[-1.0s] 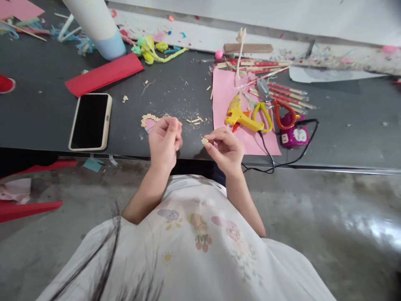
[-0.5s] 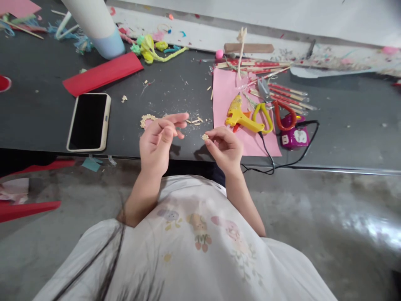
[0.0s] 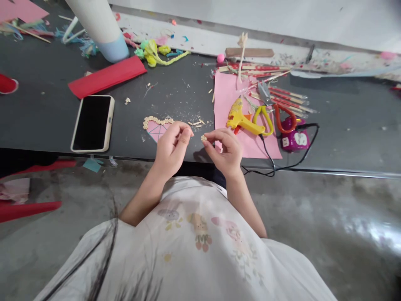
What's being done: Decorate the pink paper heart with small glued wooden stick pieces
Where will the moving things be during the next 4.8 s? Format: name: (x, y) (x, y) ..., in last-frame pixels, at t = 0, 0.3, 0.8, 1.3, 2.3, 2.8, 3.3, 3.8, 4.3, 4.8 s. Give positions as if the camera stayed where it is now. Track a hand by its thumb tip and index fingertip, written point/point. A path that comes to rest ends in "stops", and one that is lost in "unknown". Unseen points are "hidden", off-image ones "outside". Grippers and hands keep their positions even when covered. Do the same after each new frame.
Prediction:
small glued cluster of wooden stick pieces: (204, 138) (202, 138) (207, 138) (202, 141) (190, 133) (197, 145) (200, 155) (199, 151) stops
left hand: (191, 130)/(191, 137) (203, 141)/(200, 146) (152, 111)/(155, 121) (203, 141)/(198, 143) (188, 133)/(187, 135) (192, 147)/(194, 144) (190, 157)/(196, 152) (197, 153)/(200, 148) (201, 152)/(199, 148) (199, 151)/(203, 150)
right hand: (205, 141)/(204, 138) (205, 142)/(204, 138) (209, 141)/(207, 137) (202, 145)/(202, 139) (223, 133)/(218, 136) (203, 149)/(203, 140) (199, 157)/(199, 150) (200, 155)/(201, 150) stops

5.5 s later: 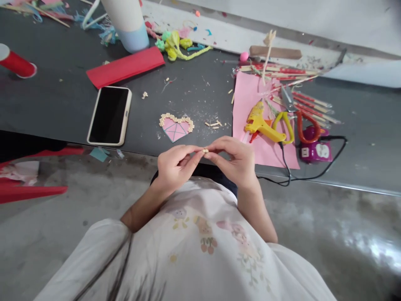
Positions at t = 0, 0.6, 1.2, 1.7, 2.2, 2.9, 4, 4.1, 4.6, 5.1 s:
small glued cluster of wooden stick pieces: (206, 151) (181, 141) (180, 143) (177, 145) (179, 148) (190, 148) (178, 147) (178, 146) (177, 145) (179, 142)
pink paper heart with wooden trim: (176, 127) (176, 127) (175, 129) (179, 130) (180, 133) (182, 140) (182, 137) (182, 137) (182, 137) (182, 133)
left hand: (203, 153)/(202, 151) (178, 141)/(178, 145) (157, 129)/(161, 126) (168, 130)/(170, 124) (171, 135)/(175, 128) (176, 143)/(178, 137) (180, 148)/(179, 153) (179, 148)/(179, 153) (176, 147)/(176, 153) (178, 144)/(179, 147)
right hand: (205, 155)/(205, 152) (184, 145)/(180, 140) (182, 145)/(180, 141) (181, 146)/(180, 145) (182, 147)/(183, 147) (193, 149)/(192, 147) (190, 119)/(187, 123) (188, 119)/(185, 123) (186, 122)/(184, 126) (188, 117)/(187, 123)

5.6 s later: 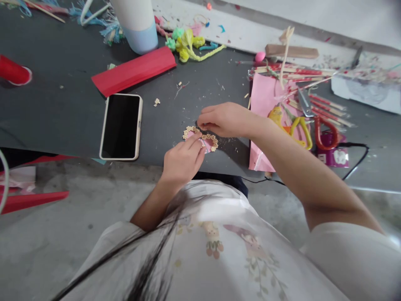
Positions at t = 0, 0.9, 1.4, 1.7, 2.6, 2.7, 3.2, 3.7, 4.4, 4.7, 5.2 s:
small glued cluster of wooden stick pieces: hidden hidden hidden hidden hidden hidden hidden hidden (200, 148) (197, 159) (194, 161)
pink paper heart with wooden trim: (200, 140) (200, 140) (200, 141) (201, 143) (199, 149) (199, 149) (202, 146) (203, 146) (202, 150) stops
left hand: (203, 149)/(202, 147) (201, 148)/(203, 147) (199, 154)/(198, 151) (200, 157)/(199, 155) (198, 160)/(197, 158) (199, 158)/(200, 156) (205, 147)/(205, 144) (206, 148)/(206, 143) (200, 152)/(202, 147) (196, 163)/(198, 160) (193, 165)/(194, 162)
right hand: (207, 126)/(203, 131) (246, 94)/(239, 99) (218, 120)/(204, 119) (217, 125)/(203, 126) (220, 144)/(212, 141) (219, 144)/(212, 143) (217, 144)/(214, 144) (233, 137)/(231, 138) (259, 126)/(256, 130) (263, 125)/(259, 125) (257, 124)/(253, 121)

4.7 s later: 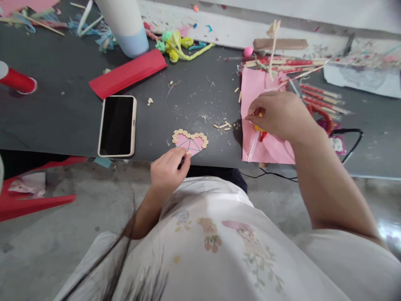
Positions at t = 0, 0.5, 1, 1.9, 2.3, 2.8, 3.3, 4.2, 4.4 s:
small glued cluster of wooden stick pieces: (189, 153) (187, 156) (192, 159) (198, 157) (211, 149) (210, 152) (210, 152) (213, 149) (214, 147)
left hand: (188, 157)/(189, 154) (186, 159)/(187, 156) (191, 164)/(193, 160) (199, 161)/(198, 163) (181, 151)/(177, 145) (183, 151)/(180, 141) stops
right hand: (253, 116)/(249, 118) (245, 116)/(243, 114) (220, 139)/(227, 145) (203, 163)/(197, 159) (215, 151)/(210, 148) (213, 155)/(208, 150) (213, 156)/(208, 150) (214, 154)/(211, 147) (215, 152)/(212, 146)

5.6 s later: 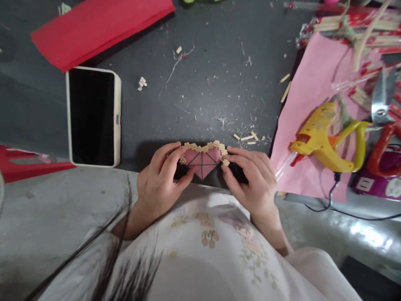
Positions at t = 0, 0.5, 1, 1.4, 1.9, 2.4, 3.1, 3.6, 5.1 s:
small glued cluster of wooden stick pieces: (226, 162) (225, 163) (226, 163) (226, 163) (226, 163) (226, 163) (229, 164) (231, 163) (230, 171)
left hand: (187, 165)/(188, 149) (186, 167)/(187, 148) (186, 166)/(187, 148) (186, 165)/(187, 148) (186, 165)/(186, 148) (183, 165)/(182, 149) (183, 166)/(186, 150) (179, 165)/(178, 151) (179, 175)/(177, 162)
right hand: (226, 168)/(226, 161) (226, 169)/(224, 161) (226, 168)/(225, 160) (226, 168)/(225, 160) (226, 167)/(227, 160) (226, 167)/(227, 161) (229, 167)/(230, 161) (230, 168)/(231, 161) (229, 175)/(230, 171)

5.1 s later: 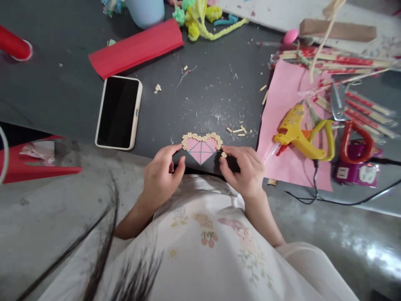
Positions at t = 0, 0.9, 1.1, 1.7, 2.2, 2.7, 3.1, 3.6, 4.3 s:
small glued cluster of wooden stick pieces: (224, 155) (223, 155) (223, 155) (223, 156) (220, 161) (199, 172) stops
left hand: (181, 159)/(181, 147) (183, 161)/(183, 148) (183, 160)/(183, 148) (181, 161)/(182, 148) (183, 166)/(186, 156) (199, 177)/(199, 173) stops
right hand: (224, 159)/(223, 153) (223, 159)/(222, 153) (223, 159)/(223, 153) (224, 159)/(223, 154) (221, 164)/(220, 160) (204, 176)/(198, 171) stops

